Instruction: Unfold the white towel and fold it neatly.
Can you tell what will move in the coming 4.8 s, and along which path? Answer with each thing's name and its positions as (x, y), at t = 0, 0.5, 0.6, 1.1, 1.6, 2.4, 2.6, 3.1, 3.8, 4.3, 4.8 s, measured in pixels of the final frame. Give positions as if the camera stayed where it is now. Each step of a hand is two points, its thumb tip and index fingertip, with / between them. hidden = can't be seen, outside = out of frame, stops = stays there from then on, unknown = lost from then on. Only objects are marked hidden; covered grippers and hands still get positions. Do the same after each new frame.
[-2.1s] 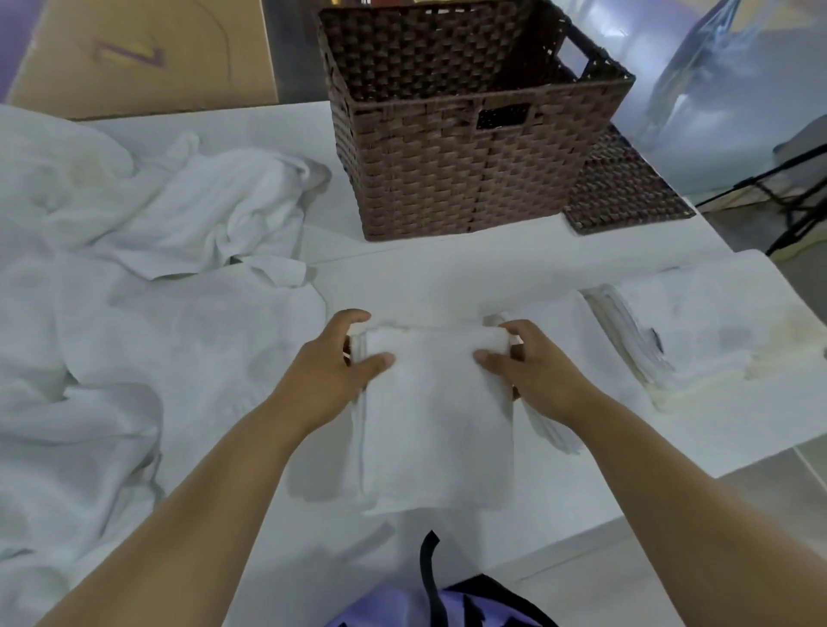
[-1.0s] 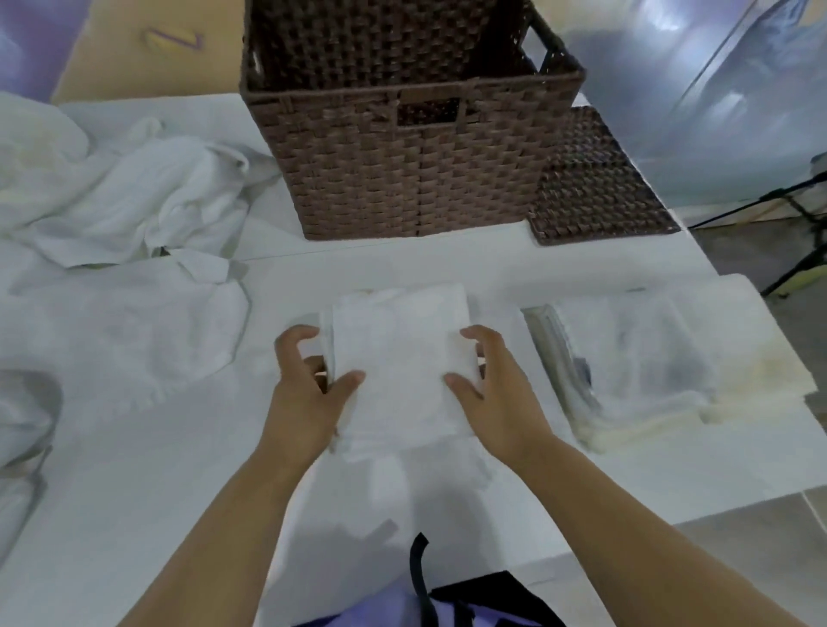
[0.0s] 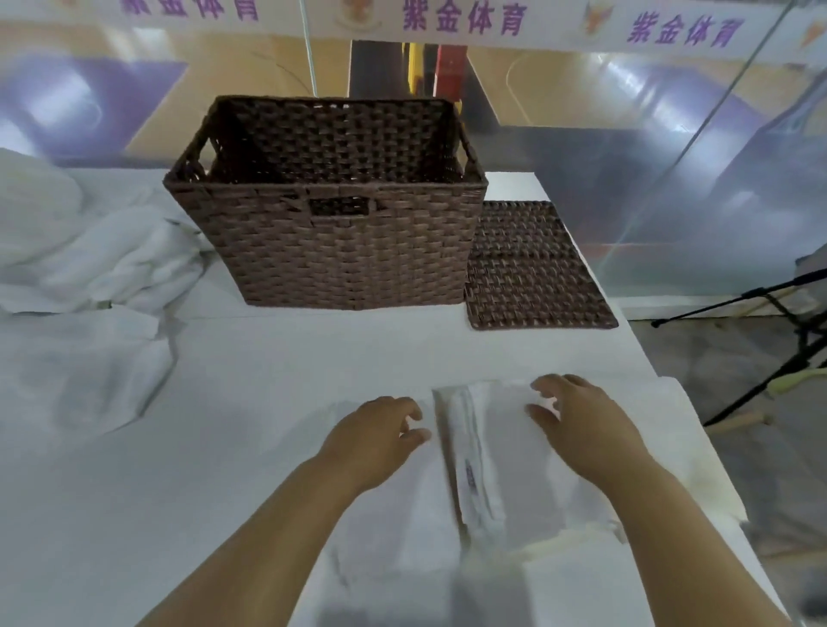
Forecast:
white towel: (75, 368) (75, 368) (75, 368) (75, 368) (81, 405) (90, 534) (90, 534) (84, 497) (65, 515) outside outside
left hand: (430, 427)/(423, 415) (140, 486)/(140, 478) (67, 493)/(71, 484) outside outside outside outside outside outside outside outside
right hand: (529, 401)/(531, 383) (258, 434)/(272, 407) (197, 440)/(217, 413) (87, 425)/(103, 378) (149, 414)/(141, 407) (159, 516)/(187, 493) (143, 462)/(177, 433) (126, 408)/(122, 413) (141, 374)/(122, 352) (29, 372)/(63, 299) outside

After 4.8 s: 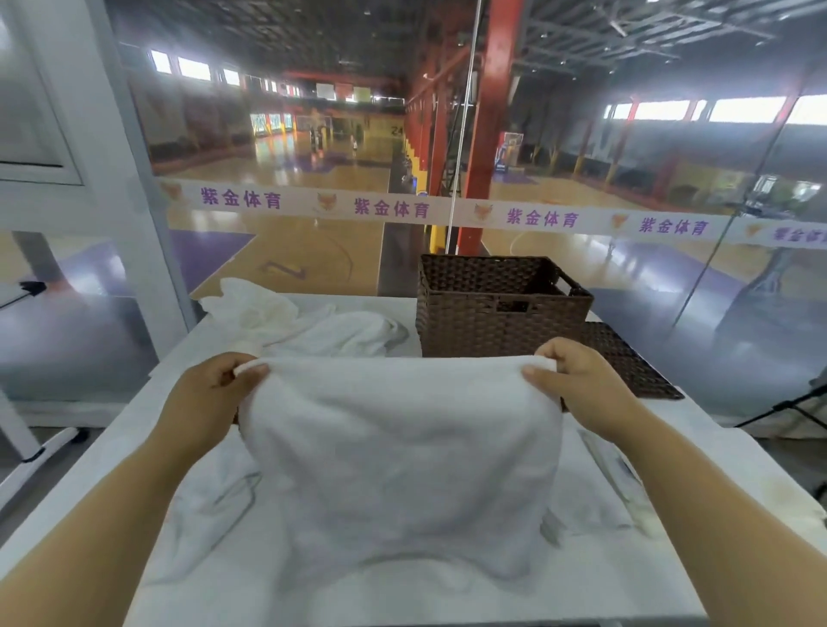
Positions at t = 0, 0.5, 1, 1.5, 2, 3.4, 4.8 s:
white towel: (407, 465) (381, 537) (392, 528) (392, 528) (397, 472) (400, 442) (396, 462)
left hand: (267, 359)/(271, 372) (266, 440)/(267, 446) (316, 402)/(314, 382) (340, 500)/(344, 476) (354, 475)/(358, 437) (360, 484)/(372, 477) (338, 536)/(329, 539)
right hand: (521, 366)/(535, 375) (482, 438)/(492, 442) (462, 401)/(480, 388) (442, 508)/(449, 492) (438, 475)/(454, 446) (483, 505)/(467, 489) (451, 533)/(459, 544)

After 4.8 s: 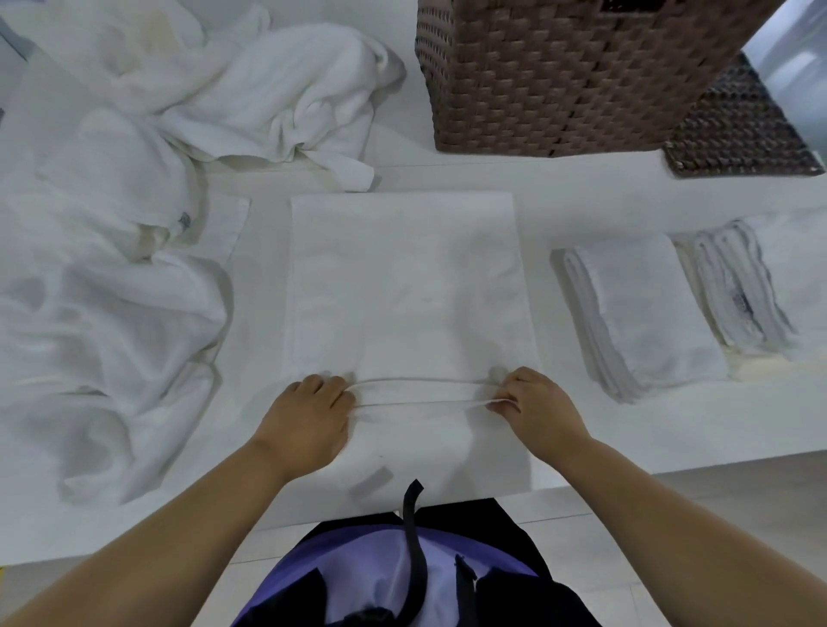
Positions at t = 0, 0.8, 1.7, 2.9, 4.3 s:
white towel: (408, 300) (405, 275) (467, 317) (426, 396) (427, 355)
left hand: (345, 419)/(333, 413) (319, 305)/(311, 306) (201, 55)/outside (331, 349)/(343, 340) (378, 326)/(388, 317)
right hand: (491, 395)/(499, 401) (515, 295)/(527, 304) (717, 52)/(667, 5) (557, 334)/(538, 339) (489, 322)/(455, 283)

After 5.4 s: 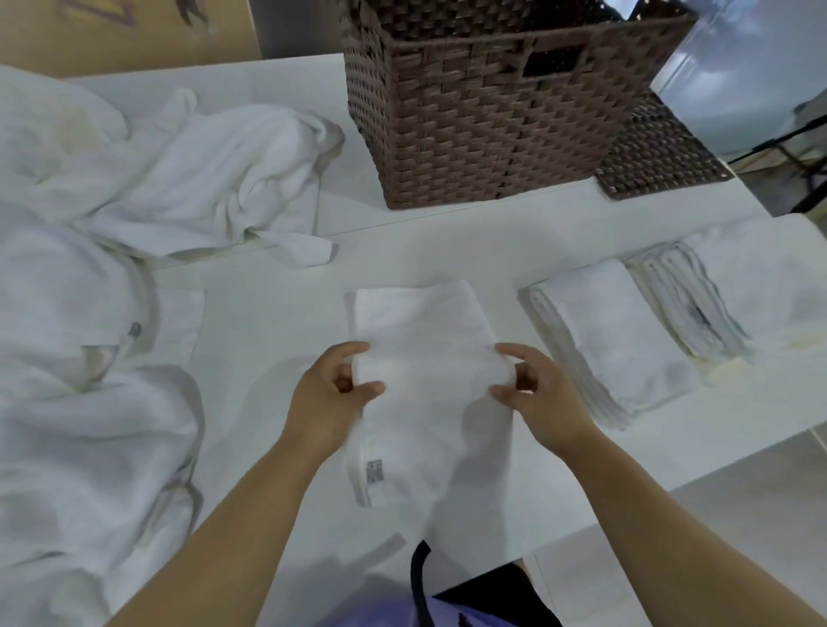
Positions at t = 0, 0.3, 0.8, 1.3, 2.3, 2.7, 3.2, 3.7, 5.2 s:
white towel: (426, 394) (438, 371) (449, 421) (453, 420) outside (822, 260) (802, 265) (802, 265) hidden
white towel: (90, 472) (90, 472) (90, 472) (90, 472) (90, 472) (90, 472) (90, 472) (90, 472) (244, 518)
left hand: (384, 384)/(368, 347) (387, 372)/(388, 358) (396, 356)/(364, 333) (409, 425)/(403, 419) outside outside/(806, 250) (806, 197)/(775, 194) (556, 317)/(530, 318) (182, 588)/(113, 569)
right hand: (487, 389)/(493, 350) (500, 370)/(507, 354) (512, 364)/(528, 328) (503, 419)/(518, 410) outside outside outside (667, 273)/(633, 250) (269, 499)/(251, 427)

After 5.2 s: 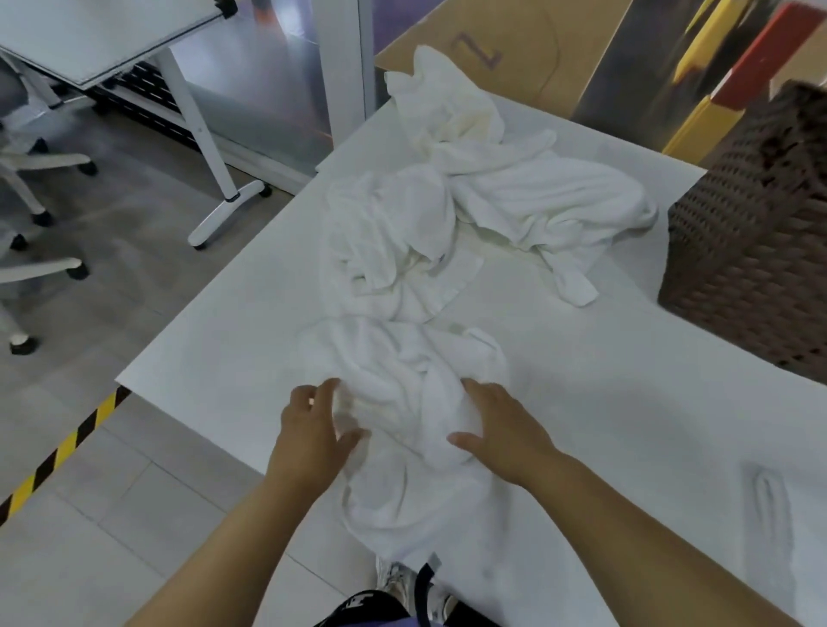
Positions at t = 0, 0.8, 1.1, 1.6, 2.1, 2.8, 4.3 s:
white towel: (411, 427) (556, 336) (535, 425) (498, 437) (478, 465) (528, 399) (544, 446)
left hand: (363, 430)/(340, 383) (405, 314)/(406, 293) (445, 390)/(452, 362) (457, 384)/(438, 339) (390, 378)/(406, 375) (499, 413)/(484, 399) (495, 433)/(479, 438)
right hand: (448, 428)/(465, 373) (762, 347)/(752, 344) (698, 485)/(694, 488) (558, 437)/(580, 399) (544, 468)/(548, 473) (653, 409)/(648, 397) (606, 462)/(616, 469)

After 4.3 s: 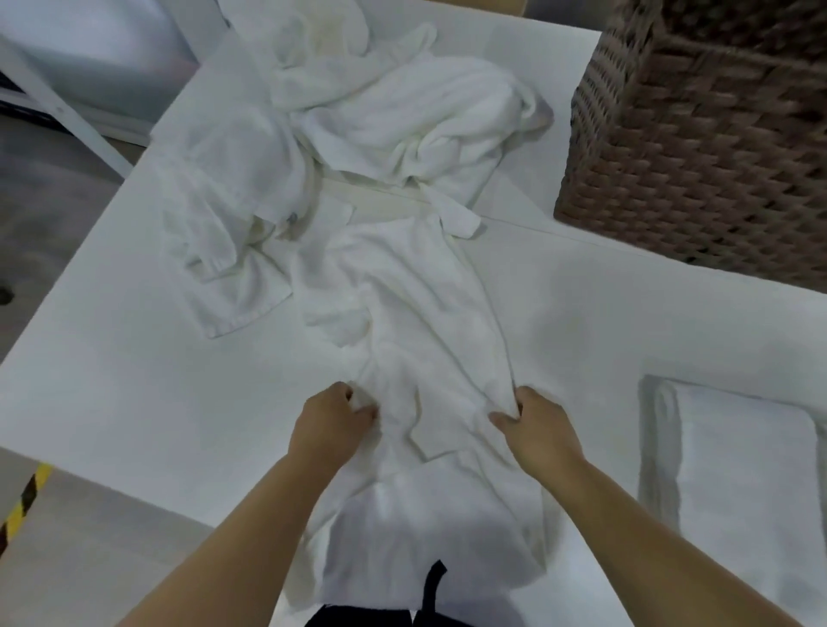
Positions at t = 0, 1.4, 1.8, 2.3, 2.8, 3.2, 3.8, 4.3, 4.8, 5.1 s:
white towel: (420, 407) (349, 398) (343, 384) (315, 550) (345, 556) (393, 460) (430, 400) (440, 363) (423, 379) (424, 382)
left hand: (370, 404)/(349, 414) outside outside outside (181, 281)/(173, 291) (270, 246)/(271, 250) (370, 375)/(371, 346) (393, 403)/(403, 363) (363, 455)/(372, 405) (363, 501)/(366, 447)
right hand: (492, 408)/(505, 413) outside unknown

